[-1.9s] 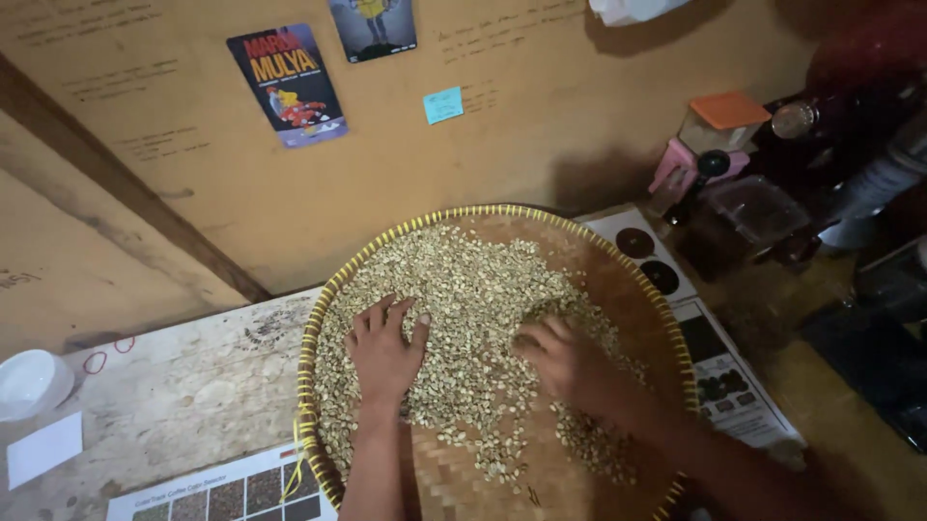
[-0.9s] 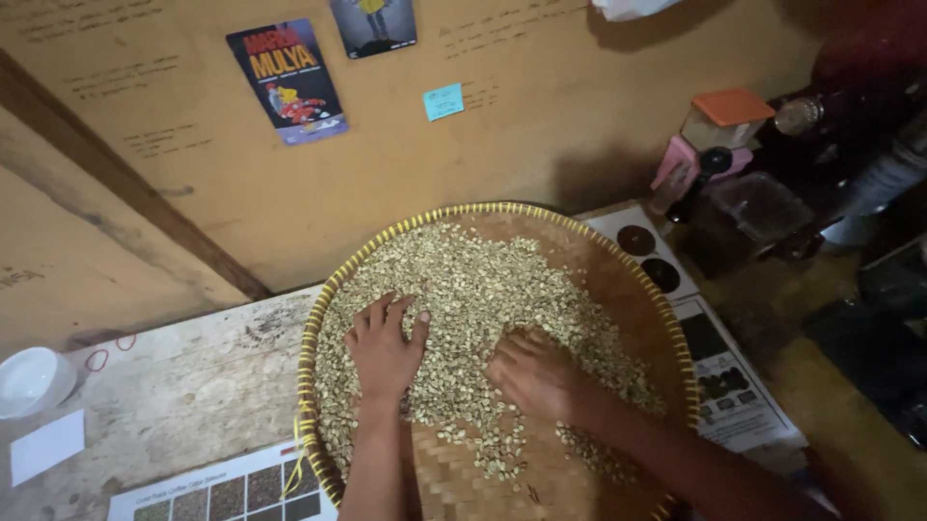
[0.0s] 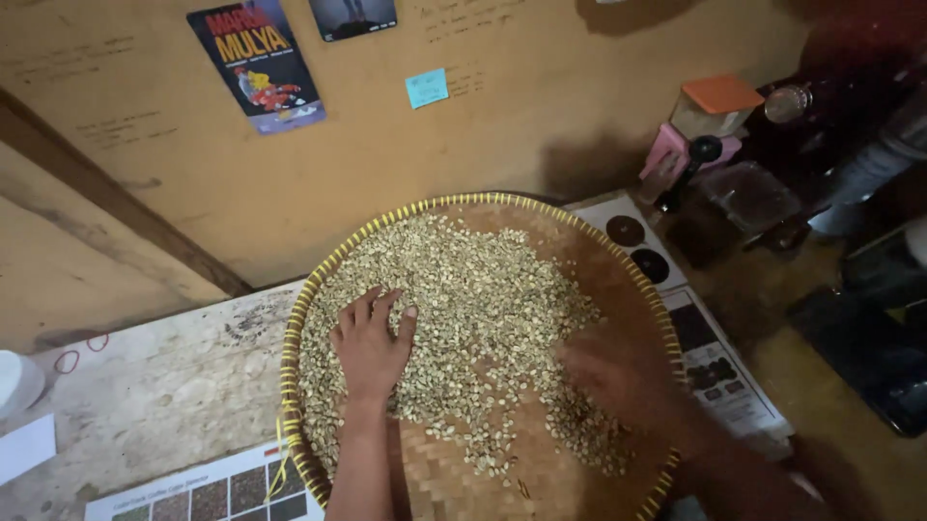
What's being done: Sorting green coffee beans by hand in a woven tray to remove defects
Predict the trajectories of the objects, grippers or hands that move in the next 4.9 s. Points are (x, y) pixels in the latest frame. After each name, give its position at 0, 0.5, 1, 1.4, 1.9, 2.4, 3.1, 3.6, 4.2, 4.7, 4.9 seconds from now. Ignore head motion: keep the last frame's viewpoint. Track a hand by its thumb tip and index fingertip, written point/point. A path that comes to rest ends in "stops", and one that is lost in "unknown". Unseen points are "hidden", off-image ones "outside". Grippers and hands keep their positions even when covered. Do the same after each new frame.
left hand: (409, 309)/(397, 295) (413, 312)/(398, 294) (410, 308)/(397, 292) (408, 306)/(396, 292) (409, 309)/(397, 291) (409, 313)/(396, 290) (411, 317)/(398, 294) (408, 315)/(397, 294) (391, 309)/(402, 290) (377, 308)/(356, 286) (415, 313)/(389, 286)
right hand: (565, 349)/(550, 334) (490, 359)/(492, 353) (474, 360)/(481, 360) (469, 355)/(473, 353) (469, 364)/(464, 355) (490, 366)/(475, 347) (810, 289)/(809, 279) (475, 478)/(451, 439) (451, 485)/(417, 461) (456, 368)/(426, 337) (486, 369)/(468, 353)

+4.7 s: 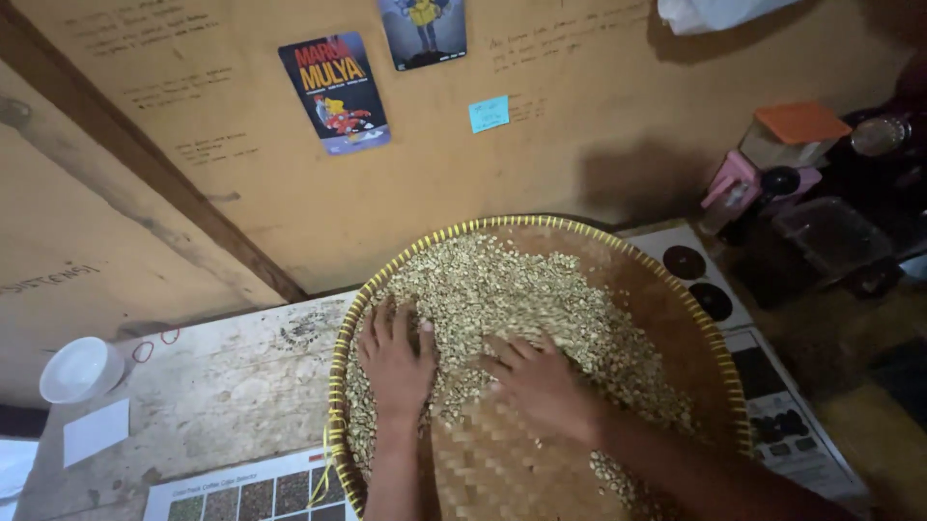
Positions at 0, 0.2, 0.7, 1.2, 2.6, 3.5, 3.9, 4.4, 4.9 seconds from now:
pile of green coffee beans: (500, 333) (501, 339) (505, 350) (505, 358) stops
left hand: (426, 328)/(408, 304) (464, 337)/(439, 307) (493, 334)/(492, 314) (470, 336)/(469, 313) (466, 326)/(464, 305) (470, 328)/(466, 306) (469, 325)/(465, 304) (472, 335)/(468, 306) (460, 331)/(458, 310)
right hand: (499, 395)/(471, 360) (531, 401)/(514, 382) (549, 354)/(543, 318) (587, 397)/(574, 347) (525, 313)/(513, 307) (525, 316)/(518, 314) (556, 298)/(549, 296) (887, 333)/(879, 312) outside/(517, 515)

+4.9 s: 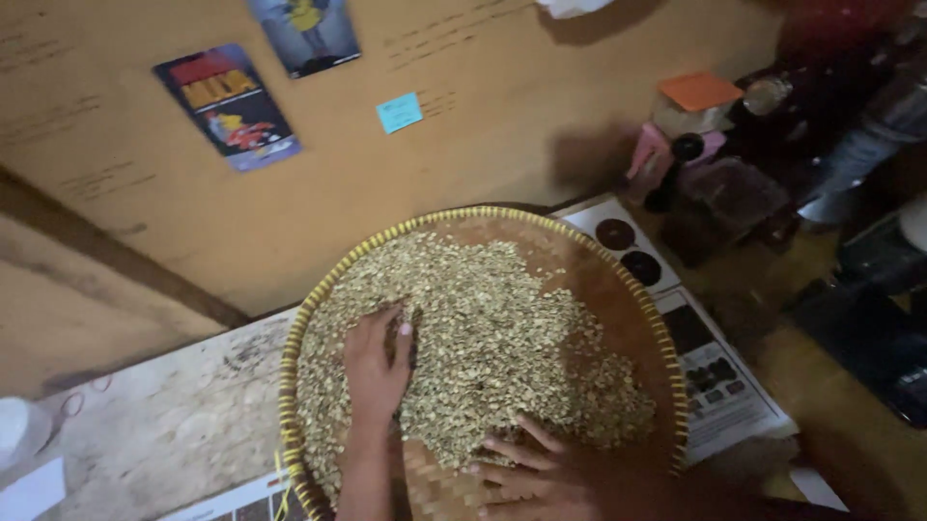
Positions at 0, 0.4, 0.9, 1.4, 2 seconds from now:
pile of green coffee beans: (461, 352) (461, 344) (463, 337) stops
left hand: (405, 327)/(401, 307) (402, 326)/(394, 305) (389, 325)/(382, 304) (361, 321)/(357, 300) (383, 329)/(362, 307)
right hand: outside/(480, 497) (483, 445)/(457, 431) (422, 390)/(409, 363) (390, 484)/(381, 453) (416, 351)/(412, 318)

